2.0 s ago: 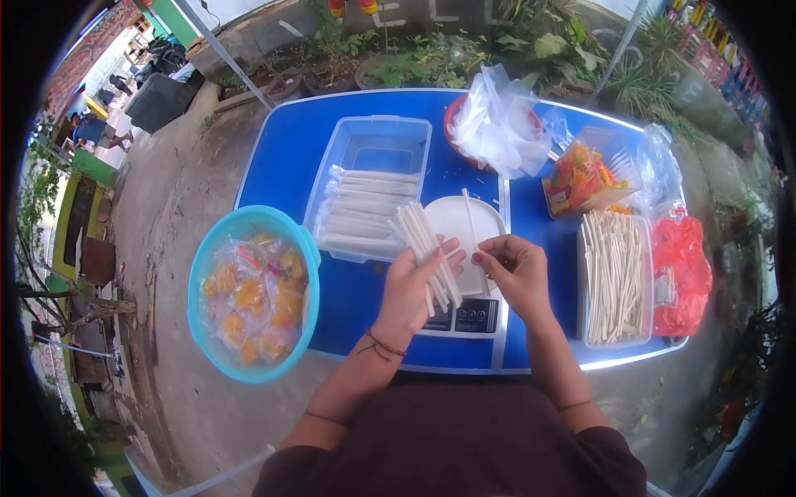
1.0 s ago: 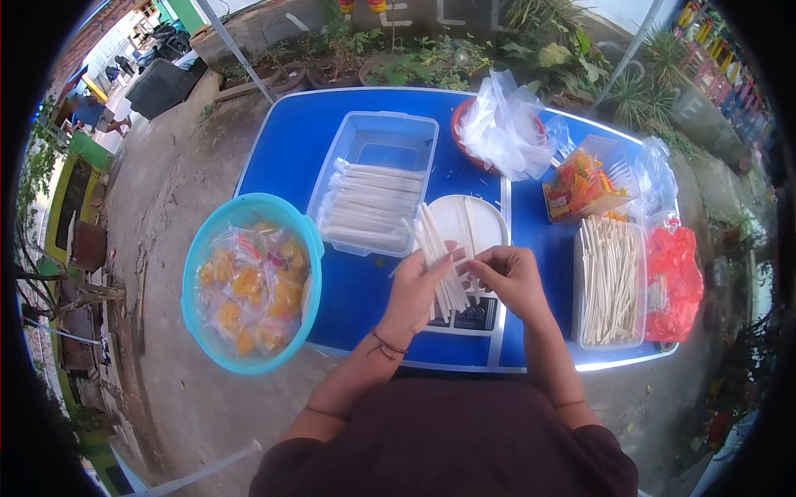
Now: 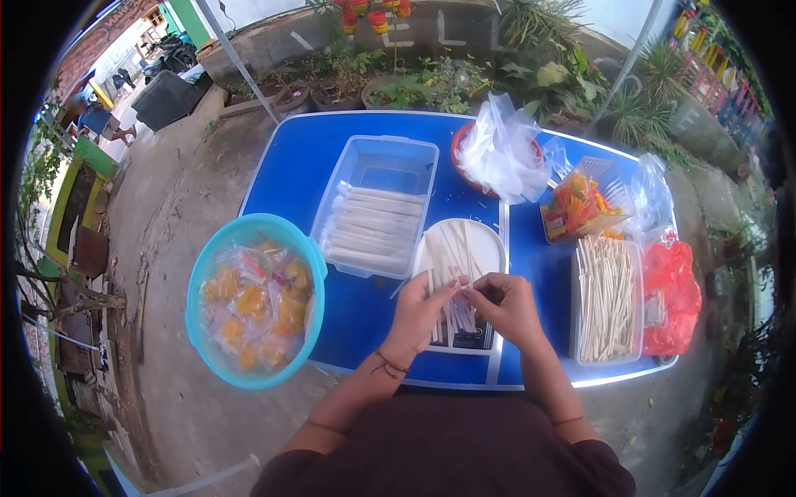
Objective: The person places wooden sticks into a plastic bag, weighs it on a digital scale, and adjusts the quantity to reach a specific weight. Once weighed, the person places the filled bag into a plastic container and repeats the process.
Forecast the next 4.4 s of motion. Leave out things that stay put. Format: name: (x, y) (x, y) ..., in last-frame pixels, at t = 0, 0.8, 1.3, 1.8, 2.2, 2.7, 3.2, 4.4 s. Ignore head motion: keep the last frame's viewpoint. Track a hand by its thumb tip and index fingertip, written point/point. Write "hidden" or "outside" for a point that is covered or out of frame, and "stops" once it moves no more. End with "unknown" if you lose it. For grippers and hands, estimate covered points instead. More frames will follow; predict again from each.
bunch of wooden sticks: (445, 281) (444, 291) (433, 292) (439, 291) (442, 289) (440, 292) (426, 288) (443, 289)
left hand: (454, 283)/(459, 271) (449, 293)/(452, 279) (438, 286)/(440, 274) (442, 288)/(452, 274) (444, 288)/(452, 276) (449, 289)/(451, 277) (437, 281)/(439, 270) (446, 284)/(456, 276)
right hand: (467, 294)/(472, 295) (459, 303)/(465, 305) (476, 281)/(482, 281) (457, 300)/(464, 296) (460, 296)/(462, 299) (460, 298)/(465, 300) (472, 275)/(481, 274) (462, 300)/(466, 301)

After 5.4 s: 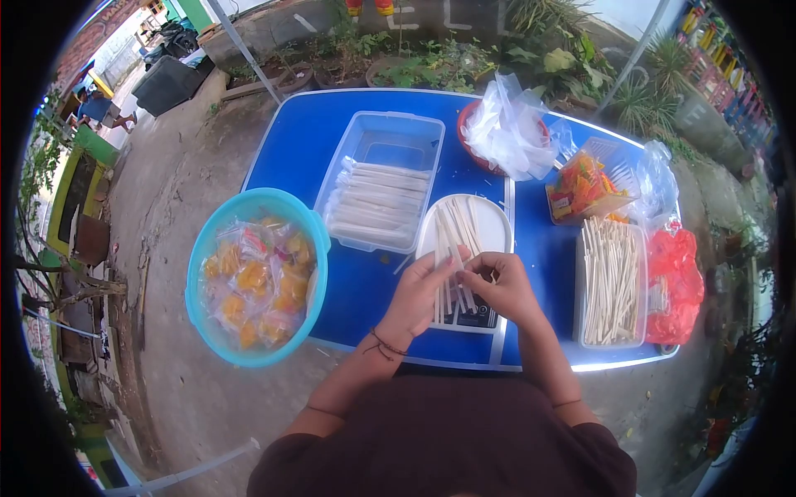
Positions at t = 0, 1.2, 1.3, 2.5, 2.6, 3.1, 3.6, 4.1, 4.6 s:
bunch of wooden sticks: (448, 266) (467, 239) stops
clear plastic bag: hidden hidden hidden hidden hidden hidden hidden (506, 153) (503, 180)
single wooden stick: hidden (443, 284) (444, 284) (508, 253) (541, 257) (617, 296) hidden hidden hidden
left hand: (449, 261)/(465, 252) (443, 256)/(462, 245) (444, 255)/(464, 245) (502, 273)/(506, 252) (529, 285)/(534, 267) (610, 306)/(609, 287) (546, 247)/(545, 222) (505, 177)/(509, 144) (496, 196)/(507, 165)
right hand: (462, 275)/(465, 278) (450, 278)/(453, 279) (451, 279)/(453, 278) (515, 287)/(518, 286) (547, 288)/(550, 290) (624, 295)/(627, 297) (554, 245)/(559, 240) (514, 153)/(521, 143) (523, 195)/(518, 190)

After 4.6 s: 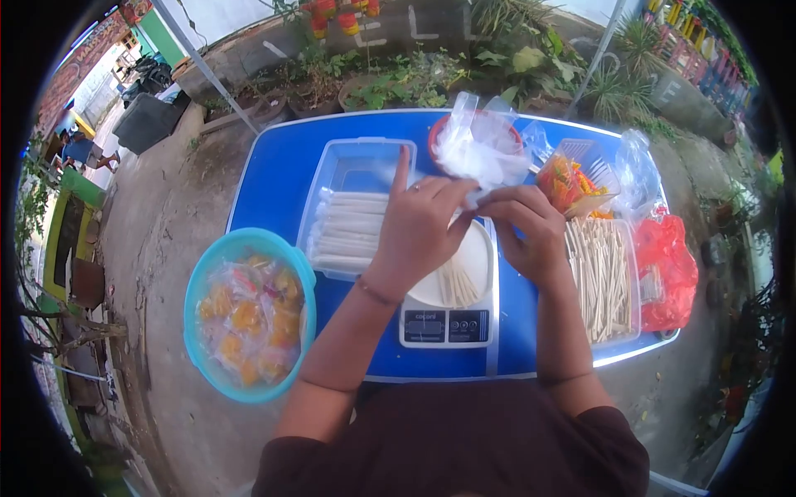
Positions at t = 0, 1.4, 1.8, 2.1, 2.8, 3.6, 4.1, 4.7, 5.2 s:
bunch of wooden sticks: (455, 276) (455, 276) (455, 276) (441, 251) (437, 256) (435, 258) (513, 228) (498, 240) (479, 253)
clear plastic bag: (473, 201) (407, 316) (426, 311) (429, 310) (434, 309) (433, 311) (432, 321) (438, 321) (430, 333)
left hand: (469, 218)/(476, 185) (395, 294)/(406, 289) (410, 288)/(423, 281) (416, 285)/(427, 284) (419, 284)/(429, 280) (437, 300)/(440, 292) (445, 319)/(441, 313) (450, 321)/(444, 307) (443, 313)/(451, 305)
right hand: (495, 214)/(488, 210) (448, 305)/(446, 284) (459, 276)/(473, 261) (440, 275)/(461, 265) (453, 271)/(459, 271) (445, 280)/(451, 275) (502, 241)/(500, 236) (473, 272)/(479, 271) (465, 280)/(465, 278)

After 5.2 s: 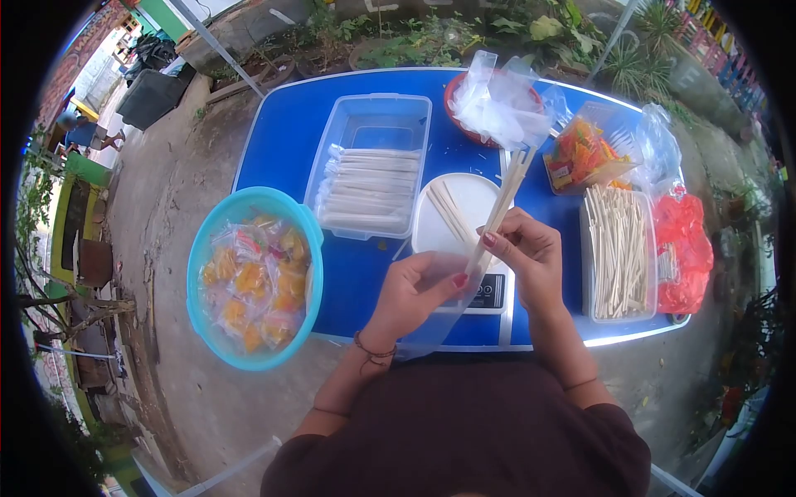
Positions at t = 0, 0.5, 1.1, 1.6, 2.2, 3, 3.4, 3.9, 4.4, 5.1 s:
bunch of wooden sticks: (501, 209) (492, 246) (460, 289) (438, 278) (456, 260) (459, 273) (478, 271) (495, 246) (484, 268) (466, 286)
clear plastic bag: (445, 296) (447, 299) (448, 288) (419, 276) (438, 256) (442, 276) (462, 269) (464, 269) (459, 283) (451, 283)
left hand: (460, 273)/(468, 266) (460, 279)/(466, 266) (460, 278)/(465, 263) (423, 259)/(431, 252) (440, 250)/(449, 241) (456, 270)/(457, 262) (472, 289)/(463, 280) (473, 290)/(469, 273) (472, 295)/(472, 277) (457, 283)/(466, 270)
right hand: (485, 238)/(485, 236) (496, 219)/(503, 166) (482, 255)/(486, 234) (463, 235)/(482, 233) (469, 235)/(473, 233) (491, 211)/(492, 213) (553, 212)/(544, 203) (508, 227)/(503, 220) (512, 217)/(506, 186) (490, 236)/(479, 214)

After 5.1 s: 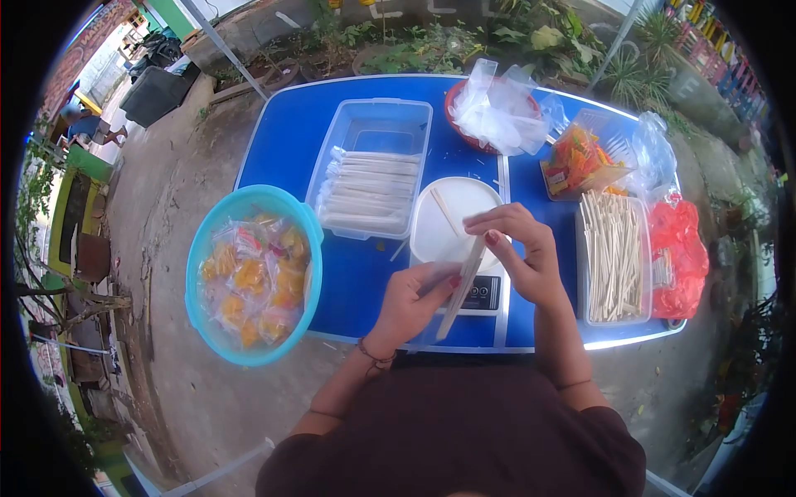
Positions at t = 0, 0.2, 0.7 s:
bunch of wooden sticks: (463, 283) (446, 266) (437, 261)
clear plastic bag: (448, 281) (431, 268) (424, 271)
left hand: (454, 282)/(462, 270) (433, 263)/(442, 253) (418, 249)/(429, 238)
right hand: (486, 235)/(475, 214) (480, 226)/(480, 224) (474, 252)/(480, 250)

